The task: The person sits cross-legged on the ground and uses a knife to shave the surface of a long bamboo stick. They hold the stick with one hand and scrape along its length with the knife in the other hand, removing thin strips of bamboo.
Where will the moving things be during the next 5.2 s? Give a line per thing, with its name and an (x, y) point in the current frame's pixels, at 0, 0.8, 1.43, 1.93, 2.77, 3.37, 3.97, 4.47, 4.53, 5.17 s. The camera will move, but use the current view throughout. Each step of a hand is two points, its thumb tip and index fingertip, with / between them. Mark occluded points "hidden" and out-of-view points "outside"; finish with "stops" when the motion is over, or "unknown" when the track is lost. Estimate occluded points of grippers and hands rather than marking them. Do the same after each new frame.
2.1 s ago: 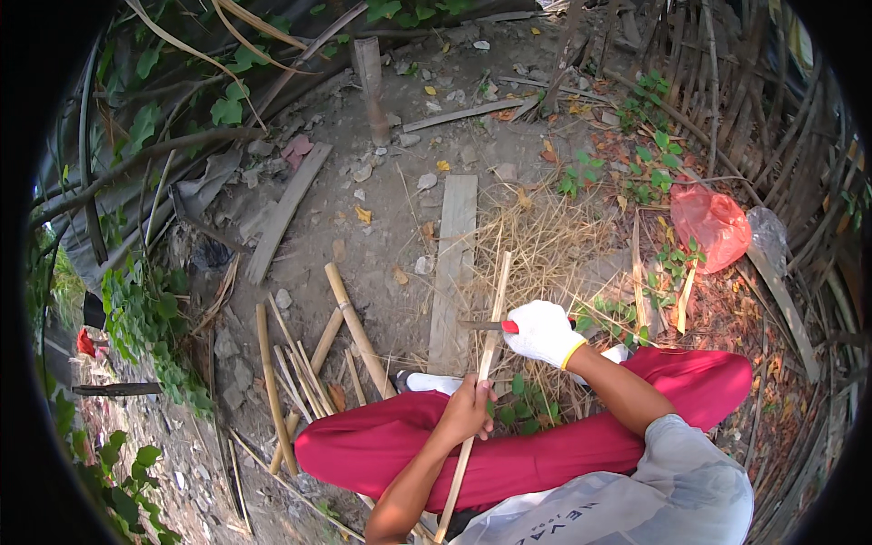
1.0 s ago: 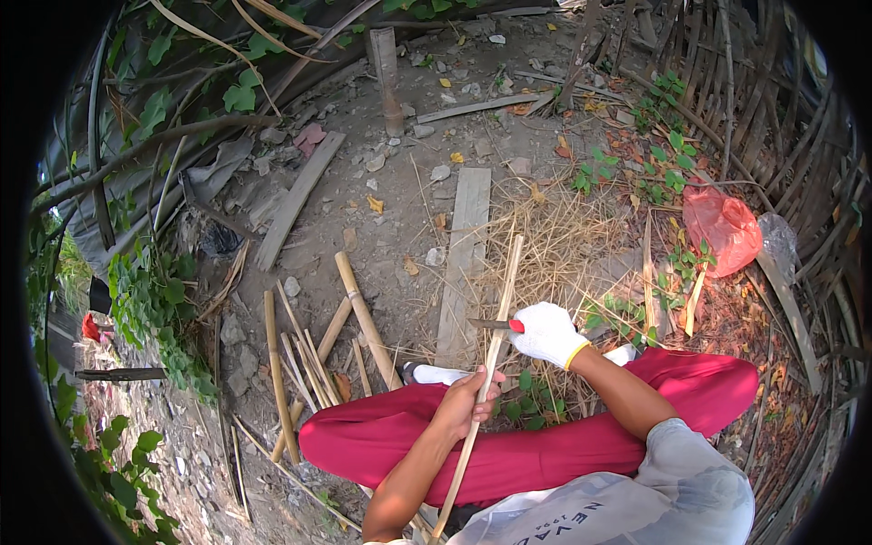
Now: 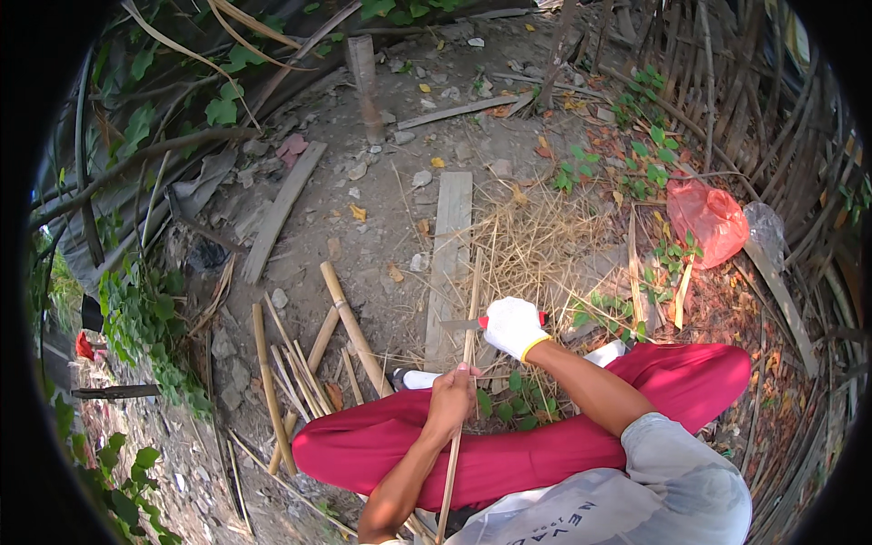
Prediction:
long split bamboo strip: (465, 384) (473, 384) (472, 381) (475, 396) (473, 385) (466, 378) (476, 401) (468, 380) stops
red-handled knife: (484, 323) (564, 263) (494, 324) (503, 301) (546, 282) (491, 327) (513, 289) (552, 281) (538, 287) (486, 329)
left hand: (463, 364)/(479, 375) (472, 373)/(488, 385) (467, 369)/(477, 389) (482, 383)/(477, 397) (472, 372)/(486, 381) (462, 365)/(469, 390) (490, 393)/(484, 412) (465, 365)/(481, 383) (463, 364)/(480, 381) (475, 377)/(472, 386)
right hand: (491, 326)/(498, 323) (566, 272)/(571, 272) (502, 333)/(510, 333) (508, 312)/(515, 309) (547, 292)/(556, 292) (498, 334)/(504, 335) (523, 294)/(530, 295) (547, 294)/(558, 297) (535, 301)/(546, 304) (497, 335)/(504, 332)

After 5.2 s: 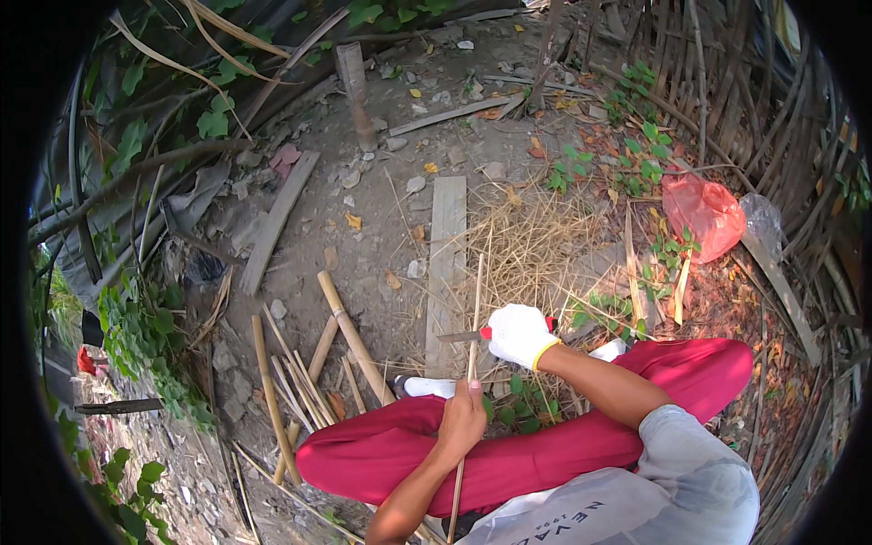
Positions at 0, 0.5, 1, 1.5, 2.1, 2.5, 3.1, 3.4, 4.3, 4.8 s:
long split bamboo strip: (469, 392) (471, 398) (462, 382) (408, 404) (367, 376) (332, 354) (372, 370) (409, 393) (461, 374) (463, 377)
red-handled knife: (484, 334) (564, 270) (520, 300) (583, 247) (565, 257) (556, 275) (577, 252) (601, 241) (493, 320) (479, 324)
left hand: (474, 383)/(471, 391) (476, 397)/(473, 404) (464, 380)/(473, 384) (415, 400)/(415, 404) (387, 369)/(381, 380) (392, 339)/(376, 343) (412, 362)/(398, 356) (411, 384)/(424, 407) (467, 372)/(476, 377) (464, 370)/(476, 380)
right hand: (495, 339)/(501, 336) (566, 279)/(573, 278) (504, 316)/(532, 317) (552, 252)/(561, 275) (538, 266)/(533, 249) (531, 292)/(532, 299) (560, 251)/(552, 267) (572, 241)/(564, 250) (486, 330)/(506, 331) (491, 331)/(498, 330)

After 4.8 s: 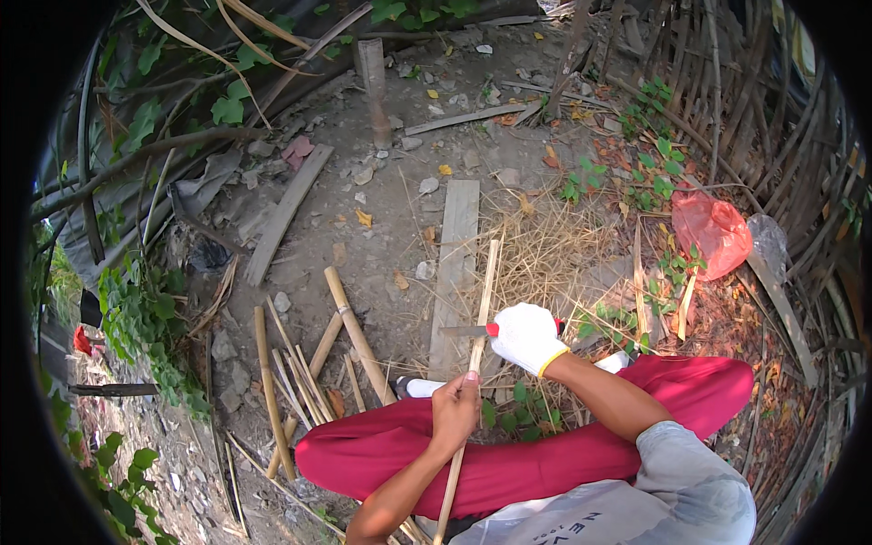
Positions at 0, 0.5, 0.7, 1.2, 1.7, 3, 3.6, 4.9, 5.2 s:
long split bamboo strip: (471, 381) (466, 395) (465, 400) (474, 388) (471, 385) (465, 395) (471, 401) (467, 386) (465, 398)
red-handled knife: (490, 330) (490, 308) (501, 283) (550, 265) (524, 306) (478, 334) (499, 283) (488, 336) (480, 341)
right hand: (502, 338)/(509, 336) (501, 312)/(507, 312) (510, 286)/(515, 286) (545, 277)/(556, 282) (512, 319)/(531, 325) (488, 339)/(496, 338) (511, 287)/(516, 287) (498, 343)/(505, 341) (489, 345)/(496, 343)

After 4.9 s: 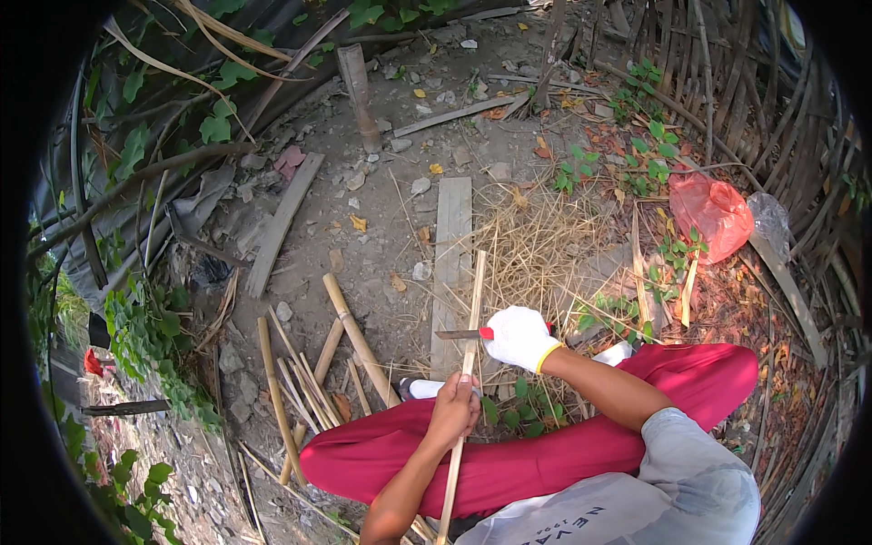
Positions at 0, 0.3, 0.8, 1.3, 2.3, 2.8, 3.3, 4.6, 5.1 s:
long split bamboo strip: (465, 386) (464, 397) (456, 395) (467, 395) (468, 392) (481, 394) (464, 394) (466, 398) (480, 396)
red-handled knife: (484, 334) (477, 340) (462, 312) (565, 267) (481, 335) (559, 254) (497, 320) (479, 331) (511, 258)
left hand: (468, 376)/(476, 384) (469, 381)/(474, 394) (465, 378)/(468, 390) (476, 389)/(479, 401) (475, 388)/(474, 398) (486, 394)/(485, 404) (466, 382)/(479, 394) (466, 384)/(478, 394) (482, 391)/(494, 402)
right hand: (494, 341)/(501, 339) (486, 343)/(493, 340) (477, 307)/(485, 308) (569, 271)/(573, 269) (492, 340)/(501, 337) (561, 262)/(566, 263) (496, 334)/(511, 332) (487, 334)/(495, 331) (521, 264)/(526, 264)

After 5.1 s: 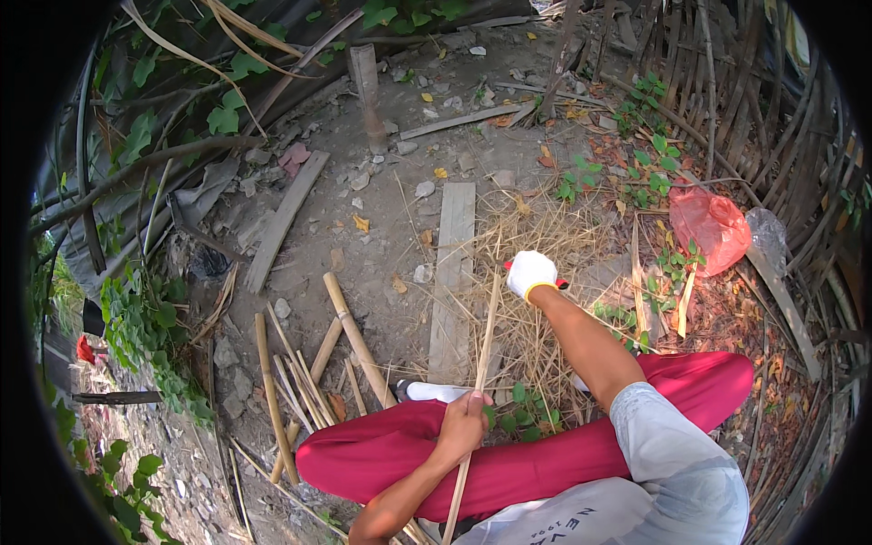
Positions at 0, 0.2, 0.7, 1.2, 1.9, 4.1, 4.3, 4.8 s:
long split bamboo strip: (477, 401) (464, 395) (458, 392) (465, 405) (468, 403) (461, 410) (474, 408) (460, 396)
red-handled knife: (508, 266) (542, 270) (479, 344) (483, 323) (502, 267) (479, 294) (520, 262) (482, 335)
left hand: (479, 396)/(490, 407) (463, 392)/(477, 402) (453, 383)/(469, 391) (458, 388)/(468, 402) (467, 388)/(476, 403) (458, 389)/(464, 402) (471, 404)/(474, 417) (462, 386)/(465, 399)
right hand: (517, 272)/(523, 272) (542, 276)/(549, 274) (488, 349)/(497, 351) (487, 330)/(496, 328) (512, 271)/(518, 271) (485, 293)/(490, 292) (524, 263)/(529, 262) (491, 346)/(498, 345)

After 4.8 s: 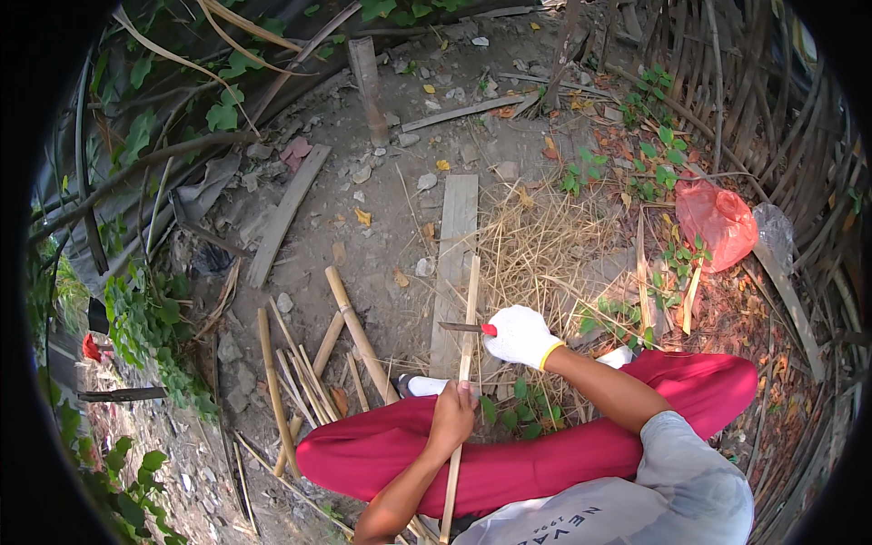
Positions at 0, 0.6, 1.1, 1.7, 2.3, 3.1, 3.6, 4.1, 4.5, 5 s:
long split bamboo strip: (463, 390) (471, 395) (462, 400) (462, 393) (467, 389) (481, 385) (479, 386) (471, 385) (465, 390) (469, 400)
red-handled knife: (486, 328) (492, 332) (475, 312) (562, 255) (586, 272) (531, 287) (528, 290) (493, 331) (478, 337) (487, 305)
left hand: (465, 380)/(468, 393) (474, 383)/(477, 393) (462, 382)/(466, 393) (465, 385)/(475, 399) (469, 392)/(471, 399) (489, 398)/(474, 387) (489, 399)/(472, 384) (479, 386)/(474, 388) (470, 384)/(469, 394) (473, 393)/(468, 405)
right hand: (495, 340)/(503, 339) (502, 339)/(508, 336) (483, 315)/(489, 313) (569, 261)/(572, 260) (586, 280)/(597, 280) (504, 298)/(505, 303) (504, 303)/(503, 310) (500, 340)/(510, 339) (489, 342)/(499, 338) (496, 308)/(503, 307)

